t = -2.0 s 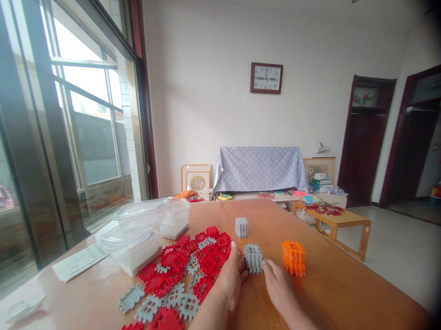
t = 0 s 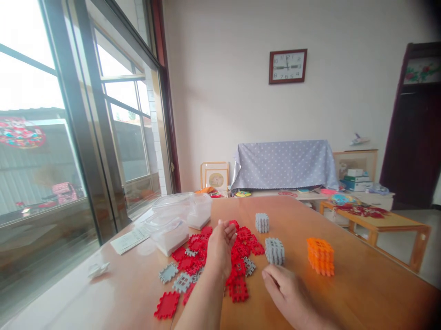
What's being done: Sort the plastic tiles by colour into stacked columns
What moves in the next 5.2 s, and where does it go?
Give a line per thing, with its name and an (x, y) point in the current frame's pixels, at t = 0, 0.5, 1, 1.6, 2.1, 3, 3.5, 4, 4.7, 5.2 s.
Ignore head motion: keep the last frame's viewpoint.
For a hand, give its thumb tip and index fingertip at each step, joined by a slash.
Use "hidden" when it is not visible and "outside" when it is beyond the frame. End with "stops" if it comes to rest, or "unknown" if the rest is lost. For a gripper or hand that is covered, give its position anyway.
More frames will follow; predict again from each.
grey plastic window tile: hidden hidden hidden hidden hidden (232, 233) (241, 240) (253, 235) (274, 238) (274, 239)
left hand: (222, 221)/(230, 223) (217, 233)/(217, 232) (219, 257)/(222, 241) (211, 248)/(214, 231) (212, 245)/(214, 223) (228, 232)/(225, 239) (234, 233)/(233, 243) (239, 236)/(240, 240) (237, 236)/(236, 243) (230, 233)/(230, 239)
right hand: (266, 275)/(269, 289) (237, 272)/(237, 277) (238, 269)/(236, 275) (238, 268)/(235, 273) (239, 265)/(234, 266) (243, 252)/(240, 251) (250, 252)/(245, 231) (259, 244)/(256, 230) (279, 244)/(276, 234) (278, 235)/(278, 232)

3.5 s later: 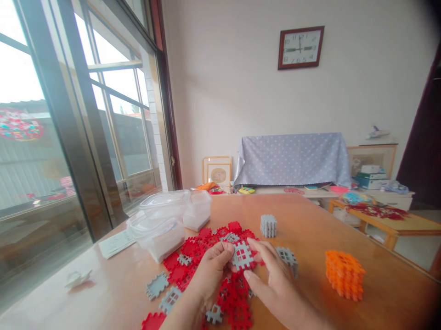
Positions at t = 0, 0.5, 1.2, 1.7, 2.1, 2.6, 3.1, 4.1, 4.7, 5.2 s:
grey plastic window tile: (243, 256) (259, 249) (285, 250) stops
grey plastic window tile: hidden hidden hidden hidden (215, 263) (215, 263) (216, 261) (217, 249) (243, 256) (245, 258)
left hand: (234, 245)/(233, 256) (240, 249)/(242, 253) (238, 248)/(237, 256) (229, 244)/(229, 250) (213, 249)/(212, 245) (214, 268)/(217, 253) (214, 270)/(215, 257) (219, 243)/(217, 239) (240, 256)/(231, 254) (245, 264)/(242, 255)
right hand: (254, 271)/(248, 243) (266, 260)/(262, 240) (290, 258)/(286, 242) (290, 248)/(288, 241) (267, 254)/(278, 270) (251, 268)/(264, 283) (251, 269)/(263, 285) (252, 265)/(258, 281) (250, 269)/(249, 250) (259, 270)/(250, 244)

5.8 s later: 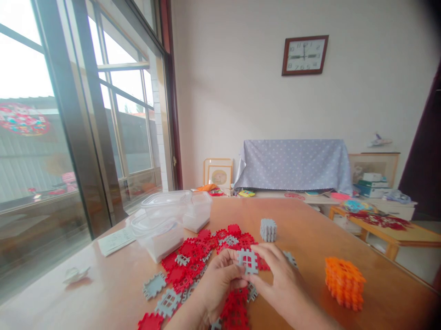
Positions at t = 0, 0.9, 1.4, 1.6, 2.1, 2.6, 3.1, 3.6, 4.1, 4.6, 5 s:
grey plastic window tile: (247, 261) (285, 253) (285, 258) stops
grey plastic window tile: (219, 285) (219, 285) (219, 285) (219, 285) (219, 285) (219, 280) (218, 275) (218, 270) (227, 249) (249, 256) (245, 258)
left hand: (246, 269)/(241, 262) (238, 255)/(236, 256) (234, 251)/(232, 253) (222, 243)/(220, 245) (211, 280)/(219, 274) (211, 288)/(220, 284) (208, 285)/(216, 284) (210, 266)/(212, 265) (225, 252)/(224, 253) (239, 264)/(238, 255) (242, 262)/(238, 266)
right hand: (257, 274)/(252, 249) (292, 261)/(288, 249) (293, 259)/(287, 245) (288, 248)/(287, 249) (246, 292)/(252, 300) (239, 328)/(226, 300) (239, 308)/(230, 288) (239, 283)/(236, 272) (244, 267)/(238, 273) (256, 256)/(258, 271) (255, 263)/(252, 254)

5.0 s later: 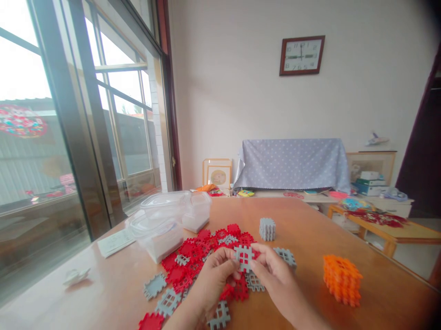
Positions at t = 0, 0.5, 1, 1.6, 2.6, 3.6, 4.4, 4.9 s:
grey plastic window tile: (244, 257) (246, 259) (279, 241) (284, 252) stops
grey plastic window tile: (218, 315) (218, 315) (218, 315) (218, 315) (215, 315) (228, 278) (242, 262) (244, 259)
left hand: (242, 261)/(238, 265) (243, 264)/(238, 265) (241, 256)/(239, 257) (240, 256)/(236, 260) (222, 244)/(221, 249) (229, 251)/(226, 256) (240, 264)/(234, 261) (241, 264)/(235, 262)
right hand: (254, 261)/(251, 252) (257, 275)/(252, 246) (285, 250)/(282, 235) (290, 257)/(288, 246) (231, 328)/(224, 323) (240, 278)/(237, 287) (259, 264)/(251, 250) (256, 273)/(250, 247)

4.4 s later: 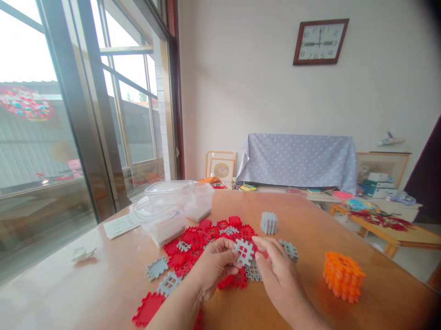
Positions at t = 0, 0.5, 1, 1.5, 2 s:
grey plastic window tile: (244, 252) (246, 249) (280, 232) (286, 244) (286, 245)
right hand: (260, 255)/(253, 241) (257, 263)/(252, 238) (284, 244)/(284, 227) (293, 251)/(291, 240) (301, 234)/(297, 236)

